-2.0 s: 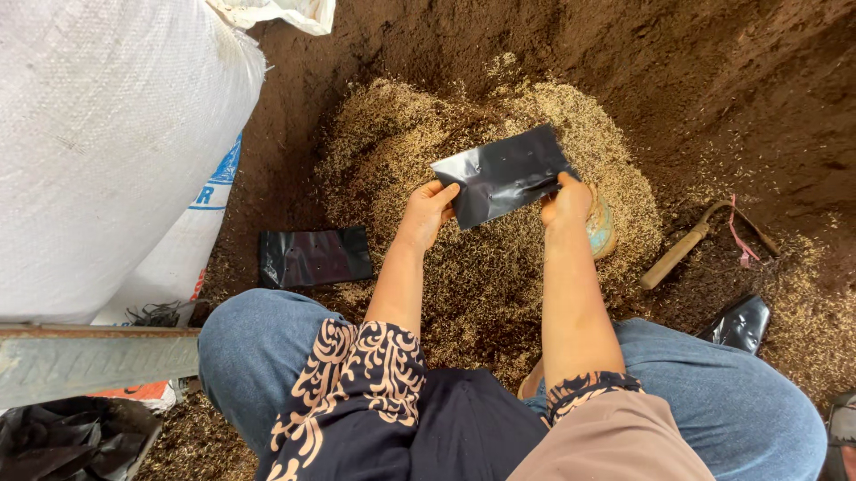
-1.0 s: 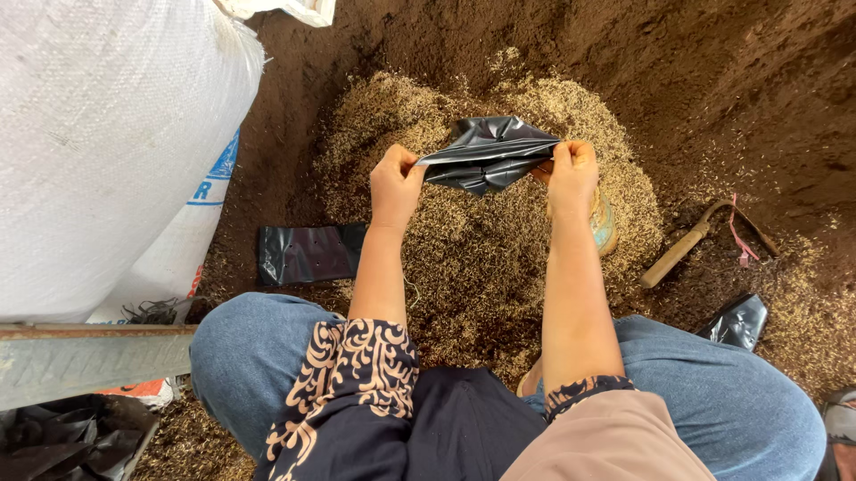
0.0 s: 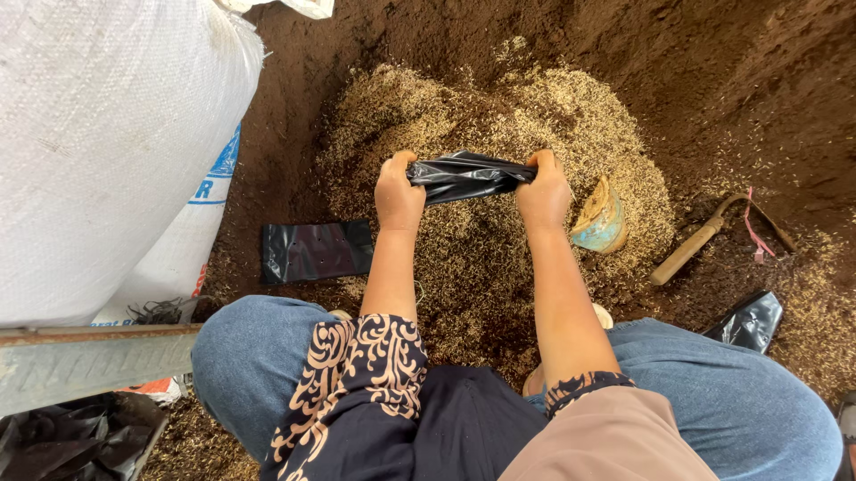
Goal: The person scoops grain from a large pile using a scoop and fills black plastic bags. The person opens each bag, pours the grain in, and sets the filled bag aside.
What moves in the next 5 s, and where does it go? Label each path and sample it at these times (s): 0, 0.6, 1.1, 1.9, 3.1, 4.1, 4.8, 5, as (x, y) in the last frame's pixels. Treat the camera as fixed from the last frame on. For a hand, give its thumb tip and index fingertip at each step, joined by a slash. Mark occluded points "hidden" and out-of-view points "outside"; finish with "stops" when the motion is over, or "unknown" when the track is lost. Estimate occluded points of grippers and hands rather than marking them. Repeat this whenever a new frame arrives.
black plastic bag: (468, 176) (454, 185) (464, 209) (344, 133) (362, 125) (317, 134) (345, 129) (351, 125)
left hand: (412, 177)/(412, 154) (403, 176)/(400, 173) (442, 187)/(436, 173) (347, 163)/(338, 160) (361, 156)/(353, 155) (324, 156)/(318, 148) (346, 153)/(339, 151) (354, 153)/(352, 152)
right hand: (529, 181)/(532, 167) (500, 198)/(516, 163) (483, 190)/(483, 171) (456, 239)/(476, 202) (448, 261)/(464, 230) (372, 167)/(371, 148) (427, 197)/(430, 178) (468, 204)/(466, 188)

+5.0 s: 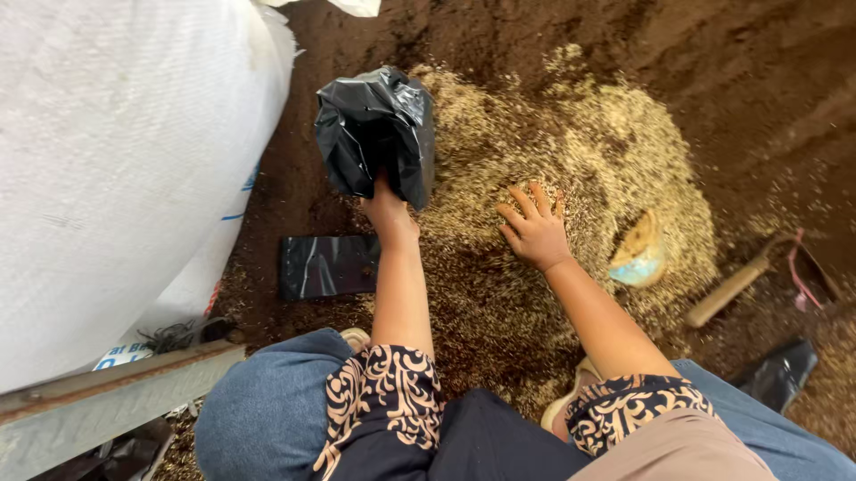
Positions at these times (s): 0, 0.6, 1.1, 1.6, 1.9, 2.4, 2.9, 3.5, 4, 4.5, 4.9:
black plastic bag: (376, 134) (408, 141) (414, 139) (420, 150) (420, 140) (440, 147) (447, 155) (434, 162) (432, 155) (429, 154) (426, 151)
left hand: (378, 167)/(374, 162) (400, 174)/(393, 164) (404, 172)/(395, 161) (411, 171)/(406, 161) (415, 168)/(410, 159) (427, 175)/(420, 162) (423, 187)/(406, 175) (408, 188)/(403, 184) (409, 184)/(400, 177) (405, 182)/(396, 173) (402, 178)/(392, 172)
right hand: (500, 225)/(499, 208) (484, 219)/(500, 181) (473, 247)/(467, 221) (637, 166)/(645, 172) (616, 179)/(618, 189) (465, 248)/(482, 216) (528, 247)/(534, 217) (532, 195)/(556, 185) (469, 235)/(480, 210) (508, 166)/(513, 168) (489, 228)/(494, 202)

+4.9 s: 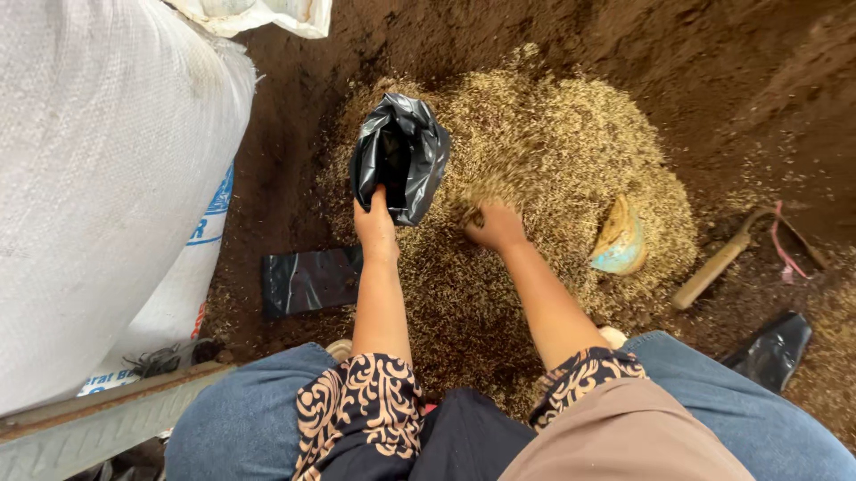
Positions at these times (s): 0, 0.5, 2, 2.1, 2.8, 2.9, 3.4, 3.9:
black plastic bag: (400, 158) (406, 155) (470, 192) (471, 198) (454, 199) (460, 196) (531, 187) (453, 179)
worn teal and yellow scoop: (619, 238) (619, 238) (669, 229) (675, 215) (554, 237) (549, 239) (564, 238) (579, 228)
left hand: (377, 185)/(370, 180) (383, 186)/(373, 181) (439, 203)/(424, 186) (443, 205)/(427, 188) (447, 233)/(420, 227) (454, 231)/(428, 228) (501, 216)/(499, 215) (431, 192)/(404, 167)
right hand: (469, 228)/(473, 203) (436, 227)/(432, 217) (662, 233)/(702, 209) (647, 222)/(701, 213) (550, 247)/(591, 213) (544, 238)/(583, 212) (551, 229)/(581, 207) (599, 223)/(591, 219)

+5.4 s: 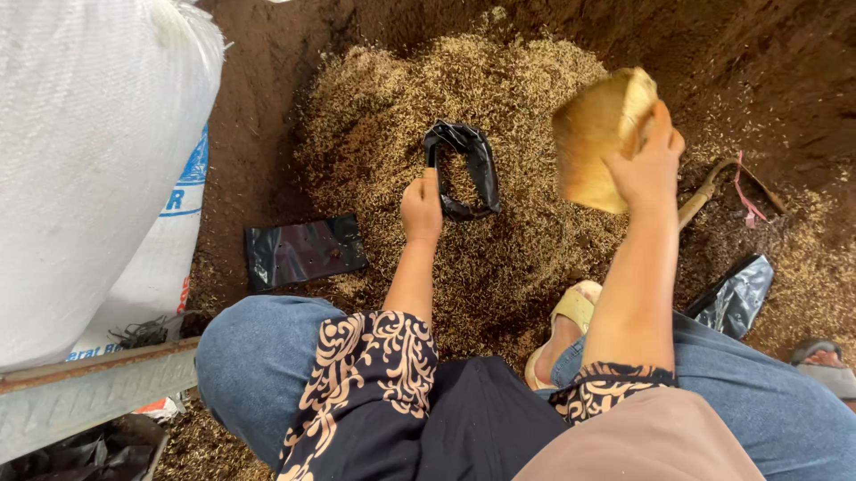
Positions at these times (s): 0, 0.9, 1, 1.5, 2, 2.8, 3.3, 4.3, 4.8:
worn teal and yellow scoop: (602, 140) (504, 178) (525, 180) (525, 180) (525, 180) (564, 164) (590, 197) (561, 211) (545, 155)
left hand: (428, 174)/(431, 191) (401, 216)/(403, 215) (358, 216)/(366, 212) (285, 274)/(283, 292) (344, 253)/(335, 256) (409, 229)/(380, 225) (439, 227)/(404, 228) (517, 183)/(522, 176) (428, 156)/(426, 160)
right hand: (603, 160)/(659, 102) (496, 150)/(507, 121) (470, 133)/(469, 121) (431, 109)/(430, 110) (467, 138)/(453, 125) (570, 157)/(593, 111) (599, 197)/(633, 158) (582, 205)/(575, 208) (568, 147)/(559, 153)

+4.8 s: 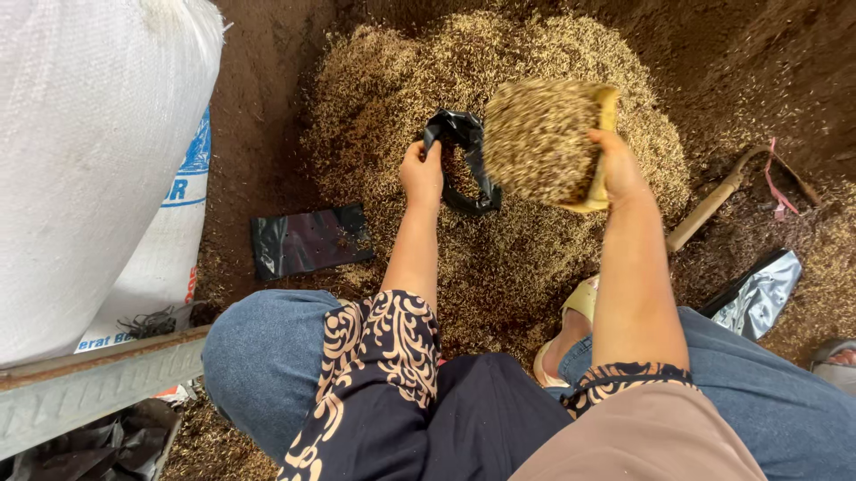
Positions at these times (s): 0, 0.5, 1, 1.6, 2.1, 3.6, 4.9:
black plastic bag: (460, 160) (487, 150) (466, 171) (471, 171) (497, 158) (498, 138) (492, 134)
worn teal and yellow scoop: (562, 146) (542, 147) (500, 108) (544, 219) stops
left hand: (435, 144)/(434, 148) (485, 148)/(485, 140) (431, 134)/(433, 142) (435, 136)/(438, 157) (443, 145)/(441, 129) (468, 151)/(464, 163) (444, 127)/(440, 139)
right hand: (585, 137)/(575, 142) (553, 120)/(554, 136) (486, 135)/(539, 74) (507, 158)/(519, 149) (552, 150)/(559, 147) (562, 100)/(556, 108) (559, 146)/(545, 150)

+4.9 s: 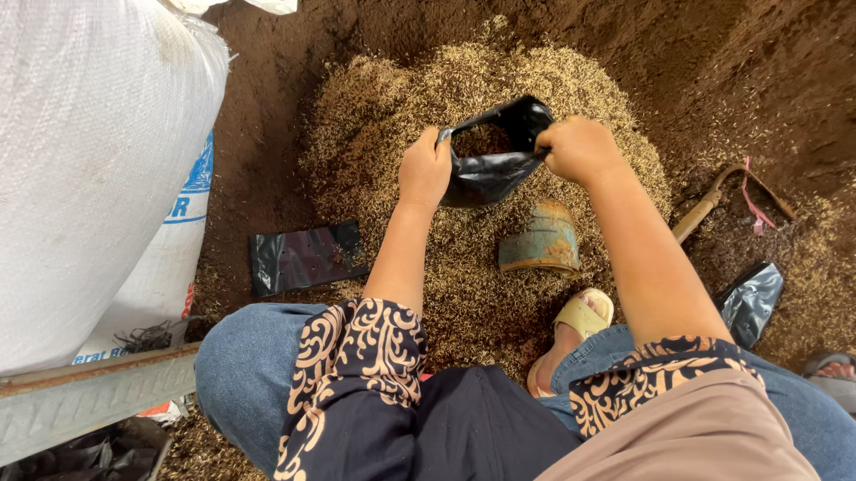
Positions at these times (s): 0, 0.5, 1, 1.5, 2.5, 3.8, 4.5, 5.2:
black plastic bag: (491, 151) (511, 173) (533, 172) (538, 175) (536, 180) (531, 178) (509, 176) (515, 174)
left hand: (445, 143)/(442, 155) (475, 185)/(482, 177) (471, 184)/(469, 182) (497, 195)/(485, 189) (484, 198)/(477, 186) (466, 210)/(464, 189) (509, 189)/(508, 178) (514, 143)/(499, 114)
right hand: (555, 164)/(541, 168) (493, 165)/(499, 175) (557, 149)/(549, 148) (551, 151)/(534, 156) (534, 164)/(520, 174) (519, 144)/(501, 162) (510, 184)/(500, 188) (533, 200)/(547, 209)

